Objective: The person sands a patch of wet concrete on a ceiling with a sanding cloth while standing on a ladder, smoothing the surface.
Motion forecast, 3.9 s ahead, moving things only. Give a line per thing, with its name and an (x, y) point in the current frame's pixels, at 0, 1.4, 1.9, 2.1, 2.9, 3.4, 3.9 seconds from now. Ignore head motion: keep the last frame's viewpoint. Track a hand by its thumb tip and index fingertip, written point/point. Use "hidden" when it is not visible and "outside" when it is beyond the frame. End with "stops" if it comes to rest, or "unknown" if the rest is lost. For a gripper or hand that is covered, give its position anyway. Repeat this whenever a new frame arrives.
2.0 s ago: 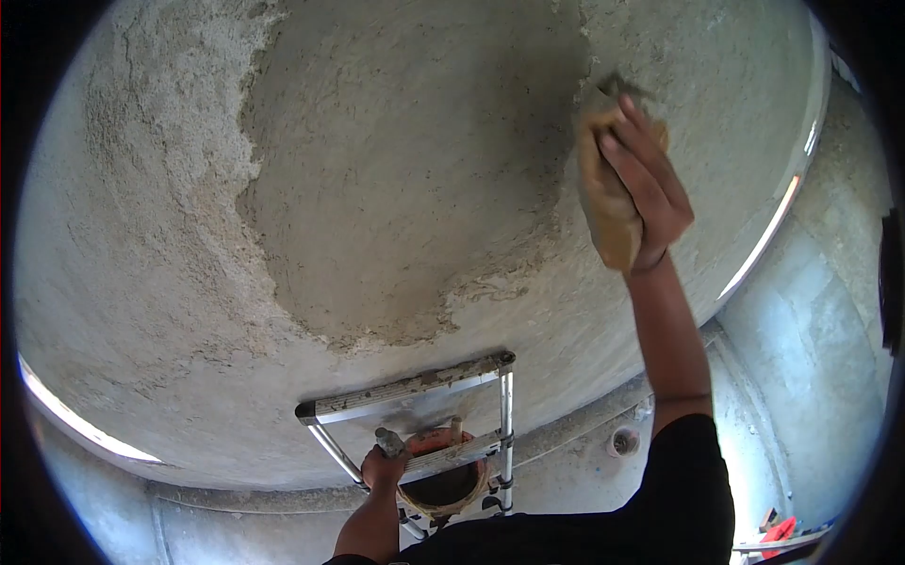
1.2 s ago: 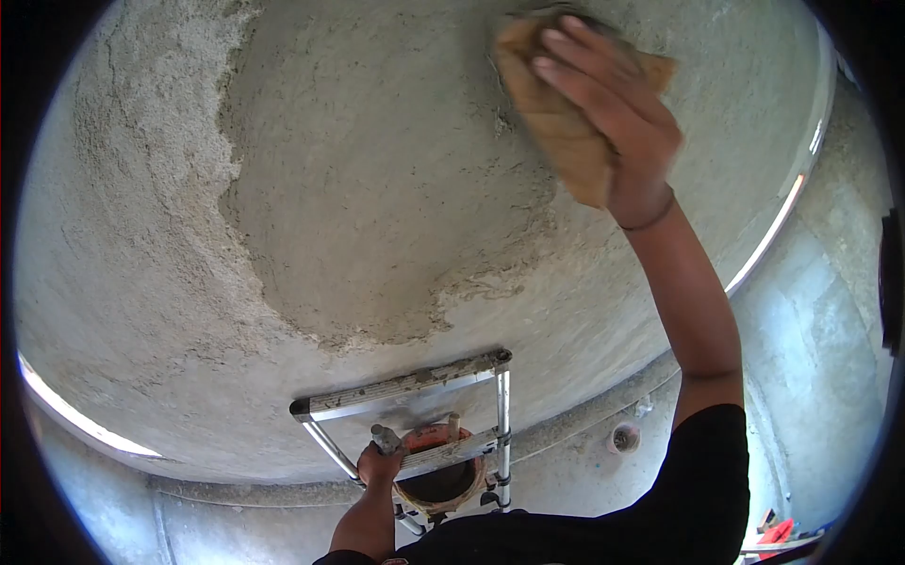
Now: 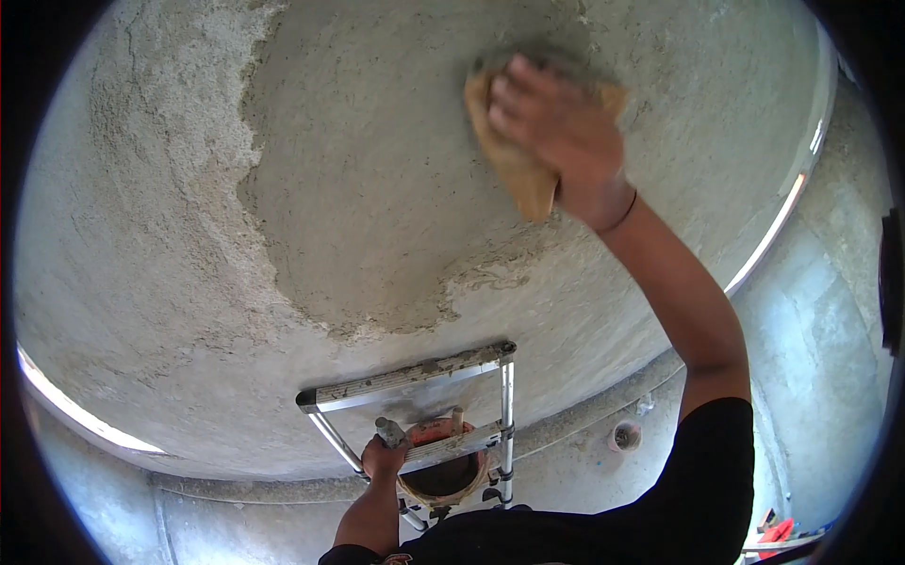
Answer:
brown folded sanding cloth: (530, 130) (536, 165) (552, 76) (526, 90) (516, 106) (488, 166) (472, 210)
right hand: (521, 128)/(499, 110) (528, 177)/(500, 167) (527, 96)/(515, 64) (505, 101)/(488, 74) (494, 115)/(481, 91) (471, 182)/(449, 160) (458, 229)/(432, 214)

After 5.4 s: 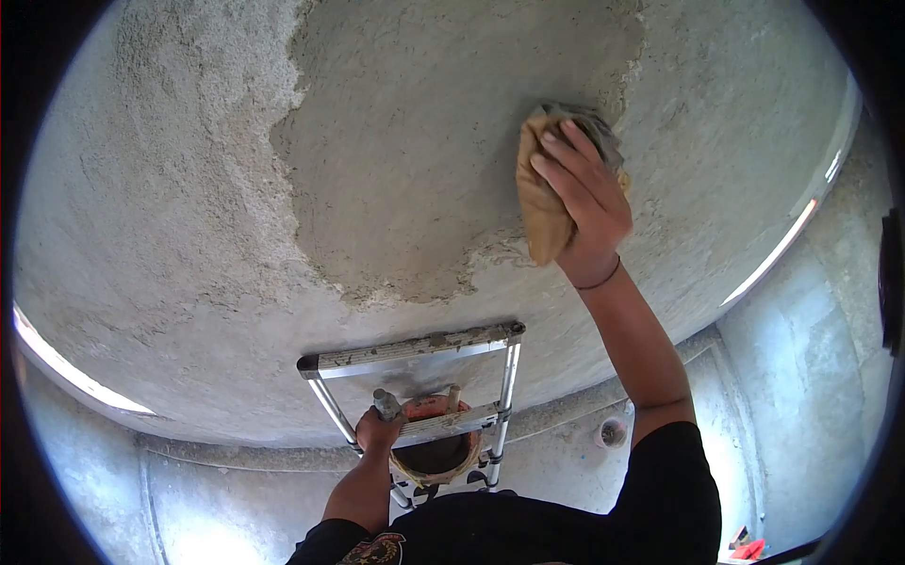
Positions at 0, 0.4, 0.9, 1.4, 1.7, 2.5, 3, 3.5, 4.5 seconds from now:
brown folded sanding cloth: (559, 178) (544, 179) (497, 201) (451, 246) (531, 139) (696, 160) (518, 224) (592, 124) (444, 452)
right hand: (522, 193)/(515, 170) (518, 191)/(508, 166) (486, 206)/(471, 184) (438, 257)/(421, 243) (502, 141)/(512, 96) (673, 136)/(688, 110) (515, 232)/(499, 220) (586, 118)/(612, 84) (450, 454)/(441, 448)

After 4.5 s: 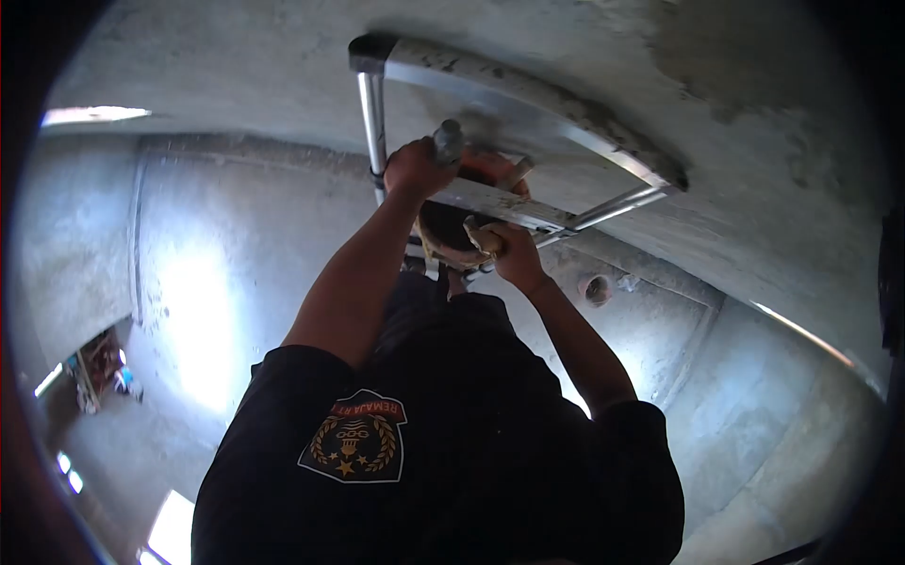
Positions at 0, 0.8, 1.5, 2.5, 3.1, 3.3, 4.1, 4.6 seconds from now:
brown folded sanding cloth: (484, 237) hidden hidden (515, 232) (672, 262) (793, 301) hidden hidden
right hand: (489, 243)/(482, 230) (446, 209)/(448, 198) (434, 204)/(434, 194) (512, 248)/(508, 228) (673, 271)/(673, 243) (785, 304)/(785, 287) unknown

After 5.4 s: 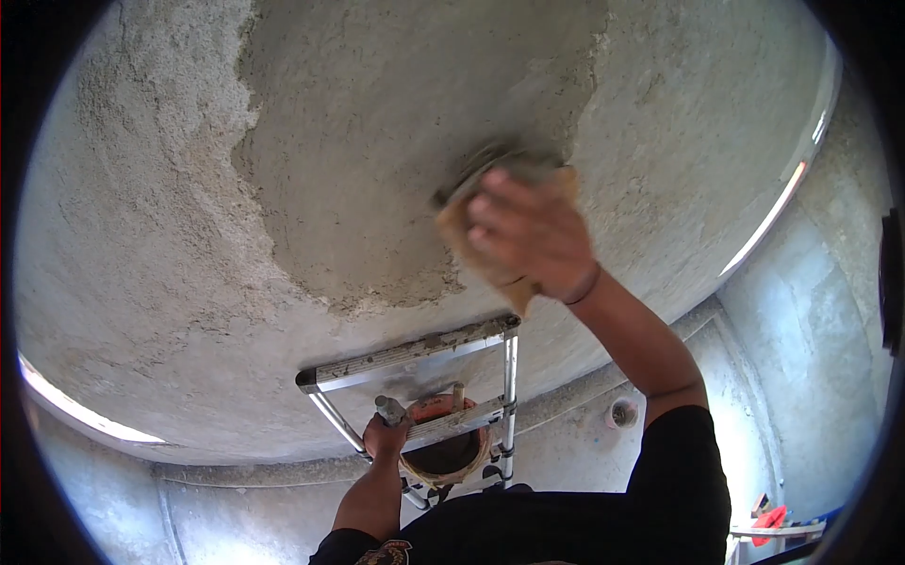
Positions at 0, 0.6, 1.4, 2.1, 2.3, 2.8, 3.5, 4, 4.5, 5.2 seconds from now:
brown folded sanding cloth: (502, 219) (581, 159) (498, 173) (455, 286) (651, 175) (493, 190) (470, 225) (489, 200) (483, 204) (488, 236)
right hand: (495, 229)/(477, 216) (550, 163)/(542, 143) (494, 175)/(478, 160) (457, 301)/(436, 290) (632, 180)/(626, 147) (481, 202)/(463, 181) (472, 238)/(452, 223) (481, 214)/(460, 199) (474, 215)/(458, 196) (482, 242)/(465, 226)

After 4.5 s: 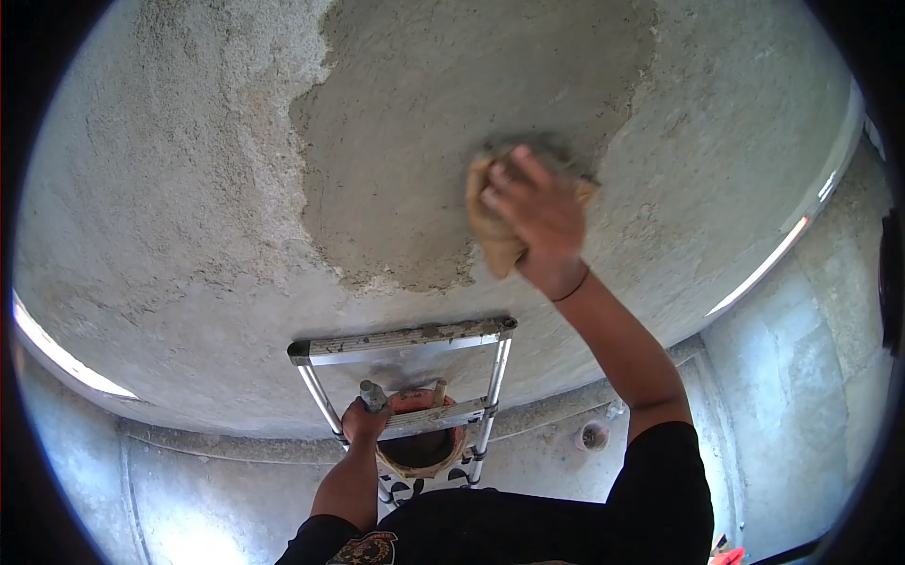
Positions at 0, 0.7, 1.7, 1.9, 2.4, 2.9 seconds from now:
brown folded sanding cloth: (515, 202) (513, 233) (476, 213) (513, 207) (487, 228) (502, 246)
right hand: (503, 211)/(494, 191) (506, 238)/(494, 220) (463, 231)/(448, 211) (498, 210)/(491, 182) (481, 236)/(462, 219) (500, 254)/(484, 241)

